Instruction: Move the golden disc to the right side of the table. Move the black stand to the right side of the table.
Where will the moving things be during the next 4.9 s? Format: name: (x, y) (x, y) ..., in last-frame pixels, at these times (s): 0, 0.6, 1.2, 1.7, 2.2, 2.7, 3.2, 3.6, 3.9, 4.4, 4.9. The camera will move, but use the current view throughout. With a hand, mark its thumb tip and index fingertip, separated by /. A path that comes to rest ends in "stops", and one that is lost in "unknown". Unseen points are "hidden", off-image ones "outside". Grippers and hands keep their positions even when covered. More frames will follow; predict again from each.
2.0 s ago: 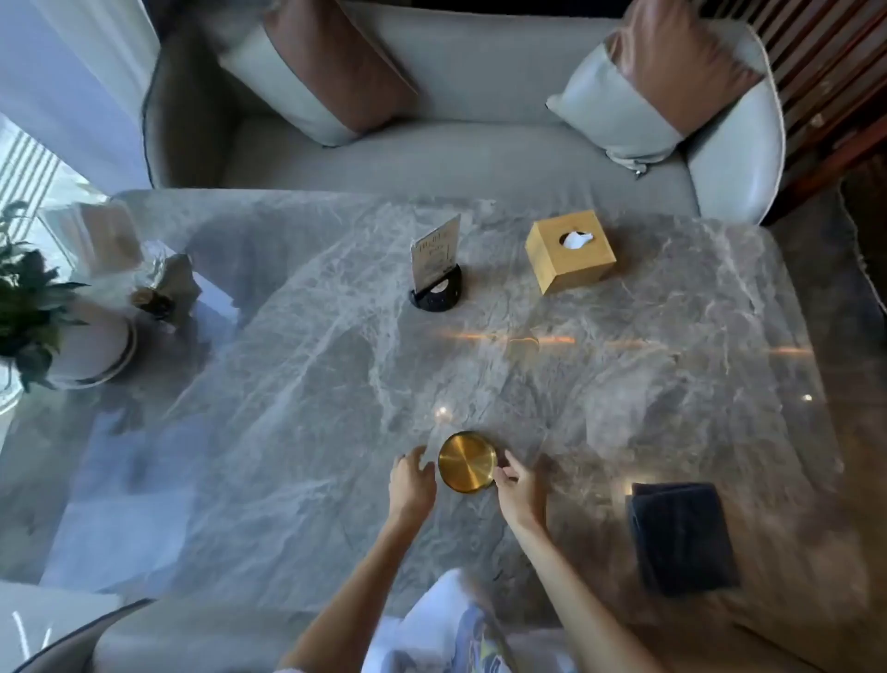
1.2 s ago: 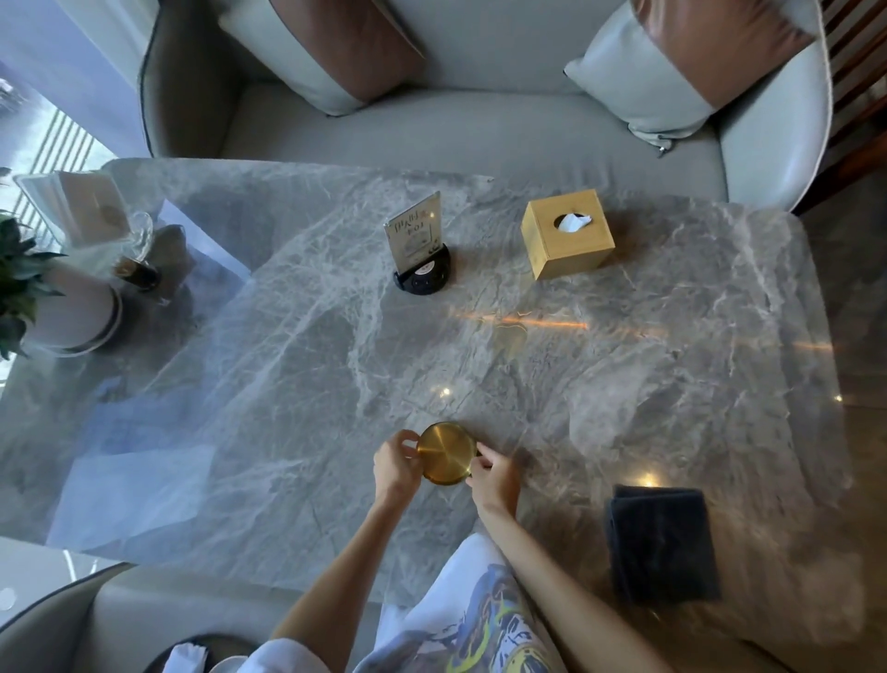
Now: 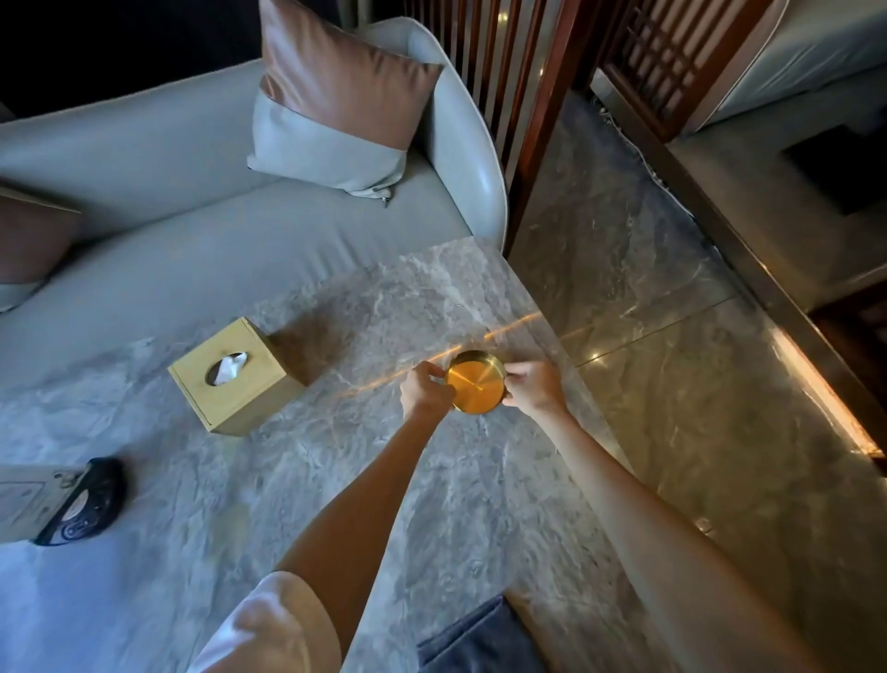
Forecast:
black stand with sign card: (53, 502) (53, 502) (53, 502) (31, 504) (34, 469) (271, 444) (582, 495) (599, 519) stops
left hand: (445, 396)/(446, 377) (379, 391)/(369, 378) (20, 623)/outside outside/(4, 515) outside (221, 450)/(236, 445) (556, 467)/(563, 445) (577, 490)/(587, 475) (579, 488)/(589, 473) (438, 485)/(446, 475) (164, 426)/(167, 408)
right hand: (507, 382)/(500, 375) (421, 376)/(434, 355) (97, 564)/(123, 519) (39, 491)/(45, 468) (72, 472)/(91, 421) (303, 466)/(290, 445) (583, 520)/(580, 514) (593, 548)/(597, 565) (593, 550)/(590, 540) (532, 582)/(540, 578) (261, 376)/(289, 359)

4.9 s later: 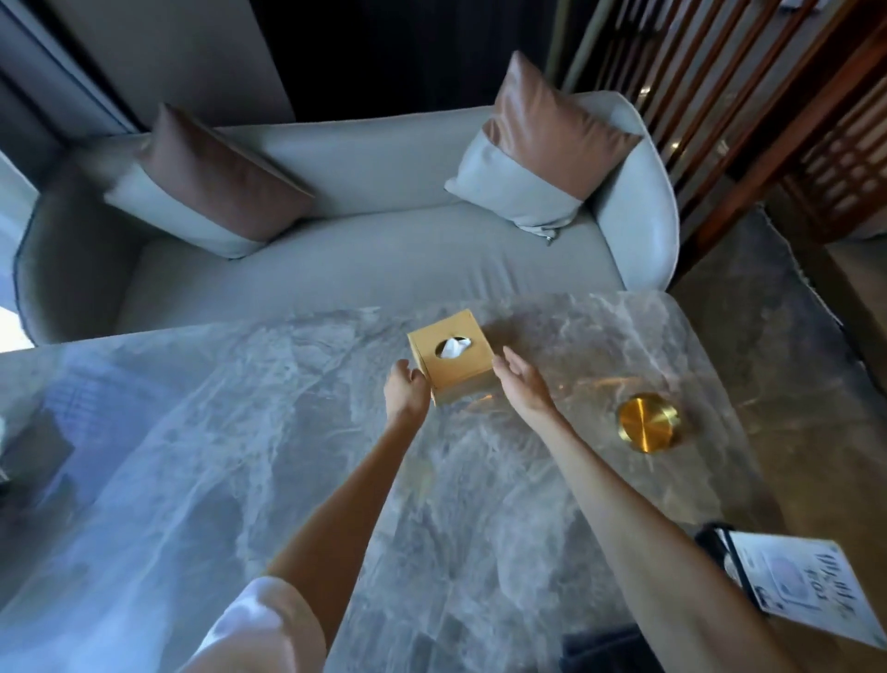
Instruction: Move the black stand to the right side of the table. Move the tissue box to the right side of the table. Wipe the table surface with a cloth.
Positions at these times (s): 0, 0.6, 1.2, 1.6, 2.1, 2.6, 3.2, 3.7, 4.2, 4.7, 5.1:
wooden tissue box: (452, 355) (479, 363) (613, 488) (615, 492) stops
dark grey cloth: (606, 654) (606, 654) (606, 654) (606, 654) (606, 654) (606, 654) outside (465, 602) (420, 583) (438, 568) (473, 533)
left hand: (416, 378)/(410, 366) (466, 394)/(476, 375) (626, 533)/(602, 479) (631, 546)/(597, 482) (605, 552)/(588, 509) outside/(586, 636) outside outside outside/(440, 659) (429, 627)/(443, 620) (458, 586)/(465, 567)
right hand: (490, 362)/(502, 354) (513, 364)/(511, 384) (660, 494)/(660, 481) (661, 492)/(663, 478) (676, 521)/(700, 488) outside (618, 669)/(634, 672) (524, 585)/(504, 648) (429, 621)/(416, 626) (445, 570)/(414, 575) (496, 530)/(463, 540)

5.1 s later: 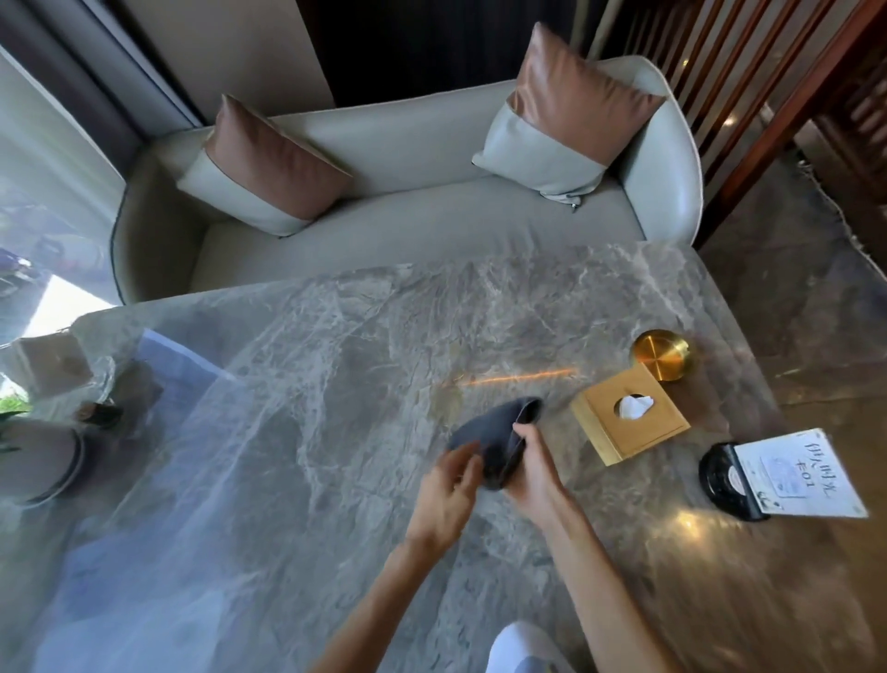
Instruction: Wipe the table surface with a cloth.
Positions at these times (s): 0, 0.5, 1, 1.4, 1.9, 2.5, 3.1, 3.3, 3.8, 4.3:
dark grey cloth: (495, 436) (545, 287) (479, 326) (442, 364) (449, 369) (453, 402) (416, 416) (467, 434) (476, 442) (451, 443)
left hand: (479, 456)/(486, 448) (342, 404)/(321, 384) (344, 410)/(325, 386) stops
right hand: (512, 422)/(484, 433) (548, 278)/(555, 282) (478, 343)/(475, 331) (435, 391)/(431, 360) (426, 354)/(437, 328) (433, 389)/(438, 362) (394, 409)/(393, 382) (446, 427)/(446, 398) (453, 442)/(450, 413) (429, 450)/(423, 422)

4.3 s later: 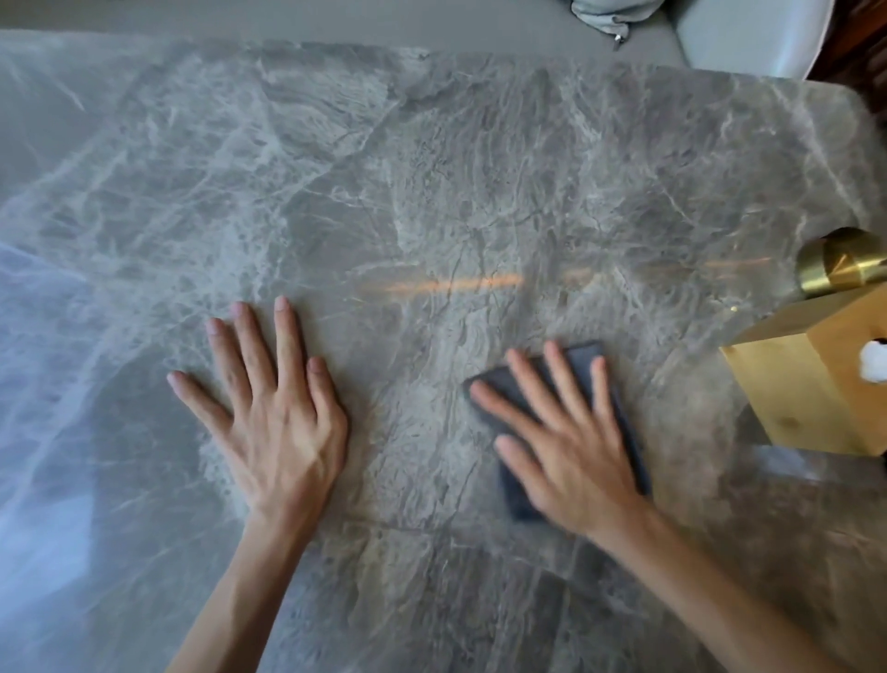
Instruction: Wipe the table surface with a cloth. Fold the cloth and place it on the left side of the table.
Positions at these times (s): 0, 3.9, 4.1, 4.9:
dark grey cloth: (557, 427) hidden hidden outside

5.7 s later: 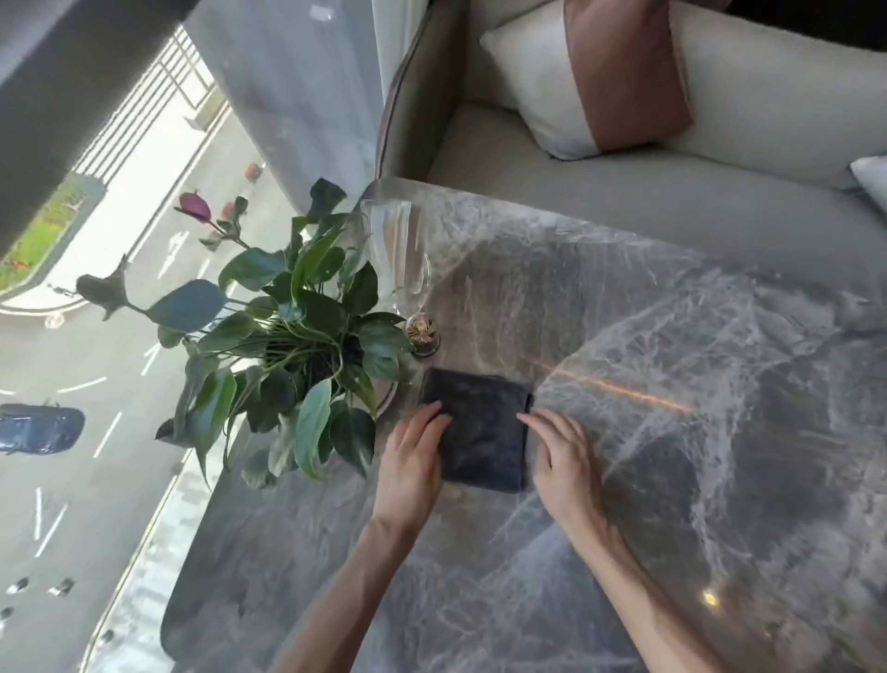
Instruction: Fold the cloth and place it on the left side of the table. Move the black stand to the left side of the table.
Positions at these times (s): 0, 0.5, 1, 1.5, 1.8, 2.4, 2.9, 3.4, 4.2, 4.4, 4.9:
left hand: (430, 443)/(443, 414) (476, 468)/(452, 397) (524, 485)/(499, 411) outside outside outside outside outside outside outside outside
right hand: (543, 440)/(523, 411) (481, 462)/(511, 399) (549, 487)/(570, 423) outside outside outside outside outside outside outside outside

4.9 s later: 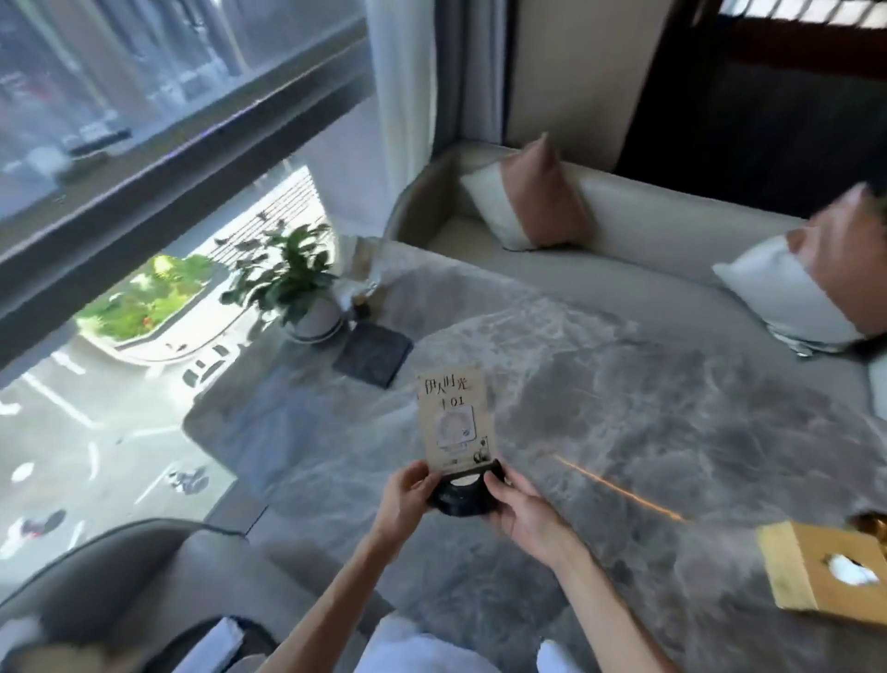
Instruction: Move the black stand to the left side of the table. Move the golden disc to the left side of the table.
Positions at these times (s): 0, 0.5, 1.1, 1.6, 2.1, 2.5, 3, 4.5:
black stand with sign card: (459, 438) (305, 404) (272, 357) (276, 363) (275, 363) (274, 362) (272, 359) hidden
left hand: (441, 475)/(451, 469) (291, 434)/(299, 424) (255, 375)/(258, 366) (248, 379)/(252, 381) (250, 380)/(255, 375) (252, 379)/(256, 379) (252, 375)/(256, 365) (607, 549)/(605, 550)
right hand: (483, 479)/(476, 461) (330, 428)/(331, 414) (273, 382)/(278, 341) (275, 382)/(282, 343) (277, 380)/(282, 343) (279, 380)/(280, 343) (280, 383)/(276, 345) (720, 660)/(720, 637)

